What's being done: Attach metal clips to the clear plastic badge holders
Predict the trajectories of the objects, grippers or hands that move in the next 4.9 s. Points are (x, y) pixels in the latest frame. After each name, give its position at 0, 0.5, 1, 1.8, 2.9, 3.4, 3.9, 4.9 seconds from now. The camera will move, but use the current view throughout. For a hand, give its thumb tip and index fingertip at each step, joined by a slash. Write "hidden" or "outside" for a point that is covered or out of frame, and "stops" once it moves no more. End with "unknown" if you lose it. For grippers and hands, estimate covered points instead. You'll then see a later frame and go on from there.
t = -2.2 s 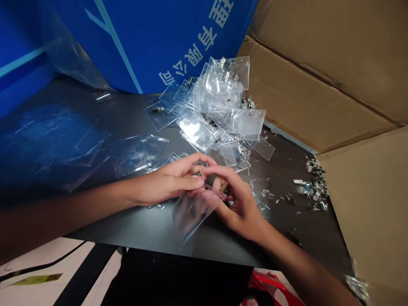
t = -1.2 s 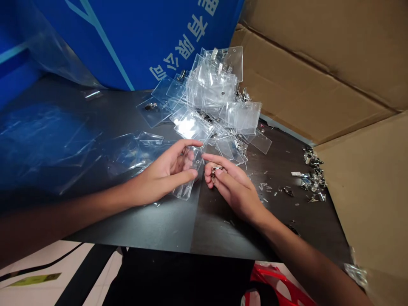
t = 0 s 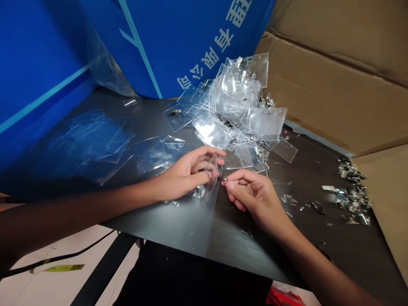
clear plastic badge holder: (204, 176) (210, 174) (210, 174) (209, 171) (209, 175) (211, 176) (211, 175) (264, 117)
metal badge clip: (225, 180) (227, 181) (234, 187) (231, 183) (232, 186) (234, 186) (236, 178) (290, 89)
left hand: (219, 180)/(225, 157) (221, 176)/(221, 158) (223, 179)/(222, 160) (220, 178)/(222, 154) (224, 182)/(214, 159) (227, 184)/(216, 158) (219, 167)/(214, 161) (211, 168)/(211, 166)
right hand: (222, 183)/(225, 188) (220, 185)/(226, 191) (217, 190)/(220, 191) (225, 187)/(215, 182) (226, 188)/(222, 183) (228, 186)/(228, 184) (228, 181)/(233, 179) (292, 83)/(289, 76)

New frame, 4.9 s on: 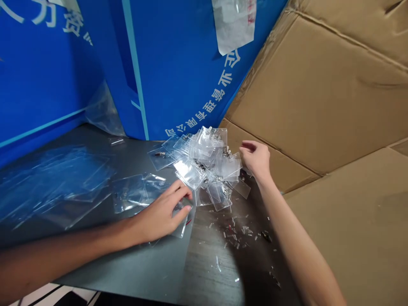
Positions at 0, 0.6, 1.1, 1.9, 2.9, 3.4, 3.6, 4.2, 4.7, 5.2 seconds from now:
clear plastic badge holder: hidden (176, 212) (175, 205) (180, 205) (192, 203) (191, 200) (189, 201) (188, 205) (191, 212) (188, 229)
metal badge clip: hidden hidden (216, 209) (204, 208) (203, 211) (209, 208) (207, 209) (209, 217) (205, 233) (214, 237)
left hand: (191, 206)/(190, 204) (169, 226)/(183, 208) (168, 218)/(177, 197) (184, 195)/(183, 196) (201, 205)/(205, 196) (195, 211)/(205, 190) (193, 213)/(203, 192) (199, 209)/(206, 200) (203, 214)/(211, 207) (197, 220)/(207, 222)
right hand: (242, 148)/(241, 143) (270, 262)/(262, 257) (217, 210)/(209, 205) (201, 210)/(206, 208) (205, 212)/(207, 211) (207, 206)/(208, 213) (209, 206)/(207, 207) (210, 209)/(206, 208) (202, 220)/(200, 222) (205, 220)/(205, 227)

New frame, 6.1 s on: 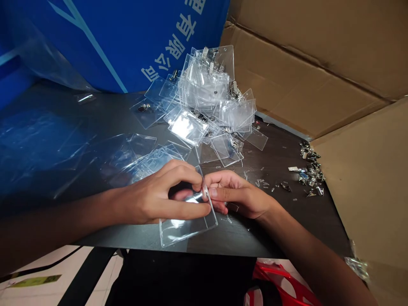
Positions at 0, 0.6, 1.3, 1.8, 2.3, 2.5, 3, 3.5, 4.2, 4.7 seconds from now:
clear plastic badge holder: (188, 218) (186, 196) (186, 190) (180, 178) (176, 171) (176, 172) (177, 173) (186, 171) (195, 178) (233, 108)
metal badge clip: (205, 195) (207, 191) (206, 178) (213, 177) (218, 175) (218, 175) (215, 178) (216, 167) (211, 161) (245, 78)
left hand: (199, 206)/(203, 200) (199, 205)/(208, 198) (192, 188)/(209, 190) (189, 174)/(198, 178) (193, 173)/(195, 176) (194, 175)/(195, 178) (193, 175)/(195, 179) (195, 172)/(200, 174) (188, 192)/(219, 177) (193, 198)/(205, 192)
right hand: (205, 194)/(207, 201) (203, 191)/(205, 196) (201, 190)/(201, 187) (202, 180)/(199, 179) (211, 177)/(207, 177) (213, 173)/(209, 175) (211, 178)/(203, 178) (210, 170)/(211, 163) (210, 156)/(213, 148) (246, 79)/(248, 70)

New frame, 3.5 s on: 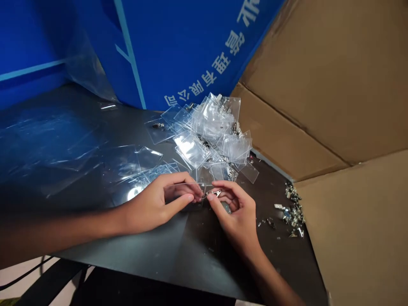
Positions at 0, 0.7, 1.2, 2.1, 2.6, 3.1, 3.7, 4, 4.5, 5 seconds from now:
clear plastic badge holder: (188, 192) (194, 200) (236, 144) (239, 147) stops
metal badge clip: (215, 194) (212, 187) (248, 123) hidden hidden hidden hidden hidden hidden hidden
clear plastic badge holder: hidden hidden hidden (171, 180) (175, 179) (176, 179) (181, 186) (189, 206) (196, 179) (187, 191)
metal badge clip: hidden hidden hidden hidden (286, 196) (295, 189) (221, 198) (223, 195) (221, 200) (213, 216)
crinkled clear plastic wrapper: hidden hidden hidden (135, 215) (135, 215) (135, 215) (114, 231) (110, 236) stops
left hand: (198, 195)/(202, 198) (185, 213)/(217, 204) (189, 221)/(201, 216) (171, 193)/(172, 179) (165, 192)/(176, 173) (165, 191)/(179, 171) (188, 175)/(188, 186) (201, 192)/(180, 201) (195, 183)/(190, 165) (195, 194)/(194, 172)
right hand: (210, 196)/(211, 189) (214, 183)/(215, 176) (249, 124)/(251, 117) (282, 200)/(281, 199) (284, 199)/(285, 196) (297, 191)/(296, 187) (218, 179)/(208, 185) (209, 197)/(205, 181) (205, 188)/(204, 198) (204, 192)/(200, 203)

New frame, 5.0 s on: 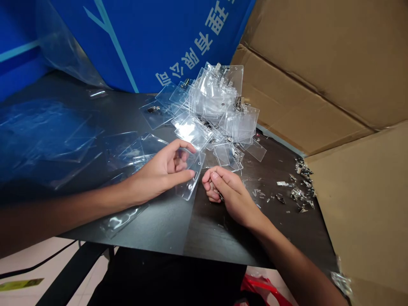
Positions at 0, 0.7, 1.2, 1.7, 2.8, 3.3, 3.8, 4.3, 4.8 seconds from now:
clear plastic badge holder: (189, 173) (192, 177) (191, 177) (193, 181) (193, 178) (205, 176) (238, 122) (243, 123) (243, 123)
metal badge clip: (218, 195) (203, 185) (205, 185) (210, 187) (212, 185) (226, 164) (248, 102) hidden hidden
left hand: (198, 175)/(195, 154) (201, 179)/(204, 159) (200, 180)/(205, 161) (204, 183)/(202, 159) (201, 181)/(199, 158) (201, 175)/(197, 174) (199, 176)/(196, 175) (178, 170)/(176, 159) (163, 174)/(171, 157)
right hand: (207, 172)/(204, 184) (195, 189)/(205, 194) (197, 190)/(203, 204) (198, 194)/(199, 199) (204, 185)/(199, 194) (221, 161)/(217, 152) (246, 99)/(249, 102) (278, 147)/(277, 141) (281, 181)/(277, 183)

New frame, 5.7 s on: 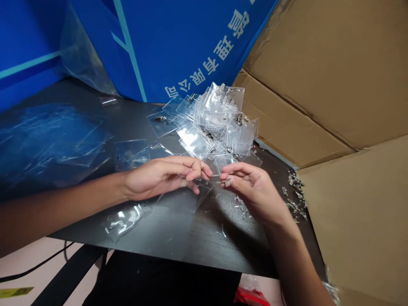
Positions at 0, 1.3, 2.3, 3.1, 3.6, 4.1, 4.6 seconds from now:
metal badge clip: (228, 182) (227, 196) (207, 194) (208, 193) (209, 192) (211, 193) (221, 176)
left hand: (202, 176)/(186, 184) (202, 192)/(211, 178) (204, 189)/(207, 146) (205, 193)/(210, 164) (204, 186)/(204, 162) (204, 189)/(204, 169) (200, 177)/(200, 175)
right hand: (223, 178)/(223, 172) (220, 184)/(222, 174) (202, 200)/(203, 199) (208, 195)/(192, 192) (207, 198)/(192, 191) (203, 193)/(195, 199) (222, 177)/(223, 171)

